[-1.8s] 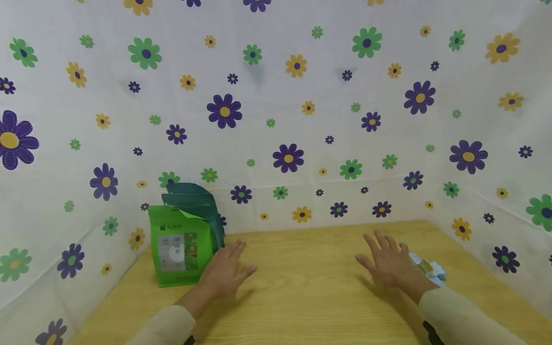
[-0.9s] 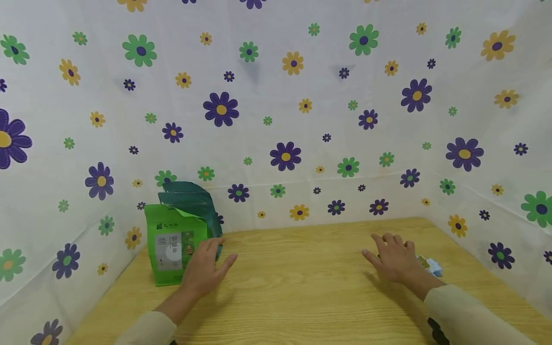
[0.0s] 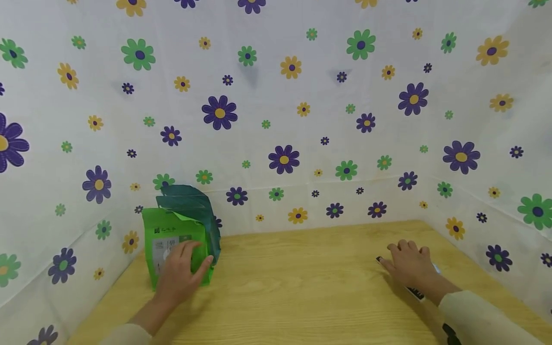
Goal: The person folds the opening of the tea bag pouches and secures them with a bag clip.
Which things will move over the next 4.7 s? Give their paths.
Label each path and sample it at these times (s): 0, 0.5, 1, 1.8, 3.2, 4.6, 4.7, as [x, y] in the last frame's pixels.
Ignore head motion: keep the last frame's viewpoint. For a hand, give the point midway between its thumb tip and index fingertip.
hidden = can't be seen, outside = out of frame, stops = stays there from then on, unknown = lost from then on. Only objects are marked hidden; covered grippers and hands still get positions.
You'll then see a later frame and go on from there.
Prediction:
bright green tea pouch: [172, 243] [172, 243] [172, 243] [178, 248] [194, 248] [222, 249] [224, 248]
left hand: [202, 246] [185, 246] [167, 247] [160, 248] [177, 250] [202, 247] [204, 248]
right hand: [369, 250] [380, 258] [386, 262] [387, 262] [380, 259] [366, 256] [365, 256]

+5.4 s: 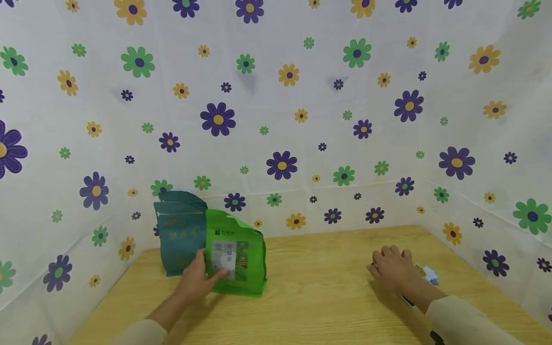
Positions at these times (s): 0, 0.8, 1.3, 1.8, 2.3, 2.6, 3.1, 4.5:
bright green tea pouch: [235, 254] [248, 255] [256, 256] [263, 257] [270, 258] [274, 258] [283, 259] [287, 263]
left hand: [213, 252] [225, 252] [234, 252] [240, 252] [246, 253] [249, 254] [256, 256] [253, 232]
right hand: [357, 260] [347, 260] [340, 260] [328, 254] [314, 241] [304, 233] [299, 228] [299, 238]

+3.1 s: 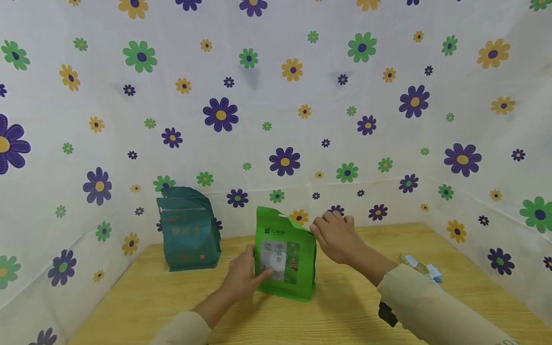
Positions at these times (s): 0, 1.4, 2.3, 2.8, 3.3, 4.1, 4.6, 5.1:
bright green tea pouch: [285, 256] [290, 260] [290, 263] [292, 267] [297, 271] stops
left hand: [259, 253] [255, 229] [283, 225] [286, 225] [287, 229] stops
right hand: [302, 225] [302, 235] [300, 234] [302, 234] [306, 238] [313, 231] [352, 235] [378, 259]

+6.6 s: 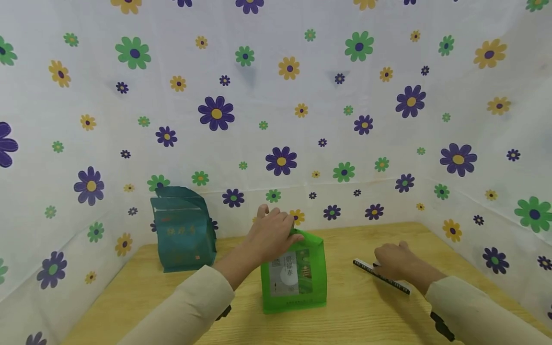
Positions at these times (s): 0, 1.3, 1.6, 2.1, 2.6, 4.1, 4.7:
black and white bag clip: [381, 276] [347, 240] [342, 240] [339, 240] [331, 240] [314, 237] [309, 233]
right hand: [362, 263] [336, 232] [332, 233] [329, 233] [322, 232] [303, 228] [305, 231]

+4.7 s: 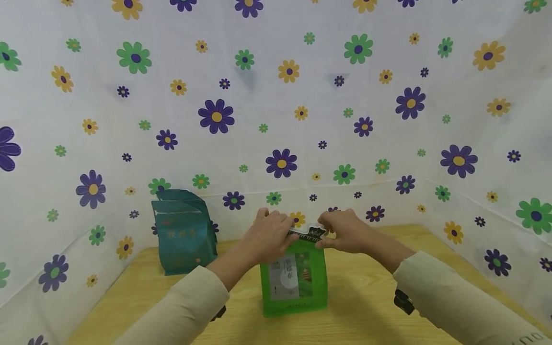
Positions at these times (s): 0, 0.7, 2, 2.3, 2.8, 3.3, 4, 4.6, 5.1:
bright green tea pouch: [294, 274] [291, 273] [289, 267] [302, 262] [327, 252] [349, 243] [352, 243] [351, 236] [351, 229]
black and white bag clip: [309, 235] [307, 236] [312, 238] [324, 235] [348, 226] [370, 219] [374, 220] [372, 214] [369, 207]
dark teal tea pouch: [184, 238] [184, 238] [184, 238] [184, 238] [184, 233] [184, 234] [185, 236] [192, 241] [206, 247]
left hand: [286, 228] [282, 225] [199, 224] [188, 227] [181, 230] [182, 229] [182, 232] [188, 235] [201, 236]
right hand: [305, 233] [313, 243] [309, 247] [320, 242] [343, 237] [365, 236] [368, 236] [368, 232] [365, 228]

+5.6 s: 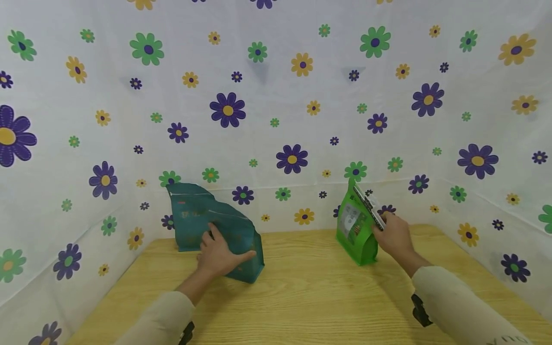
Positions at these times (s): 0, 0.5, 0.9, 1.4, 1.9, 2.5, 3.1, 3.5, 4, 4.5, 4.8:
bright green tea pouch: [356, 225] [350, 223] [349, 223] [350, 215] stops
black and white bag clip: [369, 204] [359, 204] stops
dark teal tea pouch: [234, 244] [254, 245] [269, 248] [284, 254] [296, 260] [305, 268] [303, 271] [304, 270] [305, 273] stops
left hand: [226, 232] [242, 235] [257, 238] [269, 243] [280, 248] [286, 252] [291, 219] [293, 229] [295, 230] stops
right hand: [362, 221] [350, 223] [352, 222] [348, 219] [313, 228] [301, 241] [302, 240] [307, 240] [307, 236] [311, 231] [313, 229]

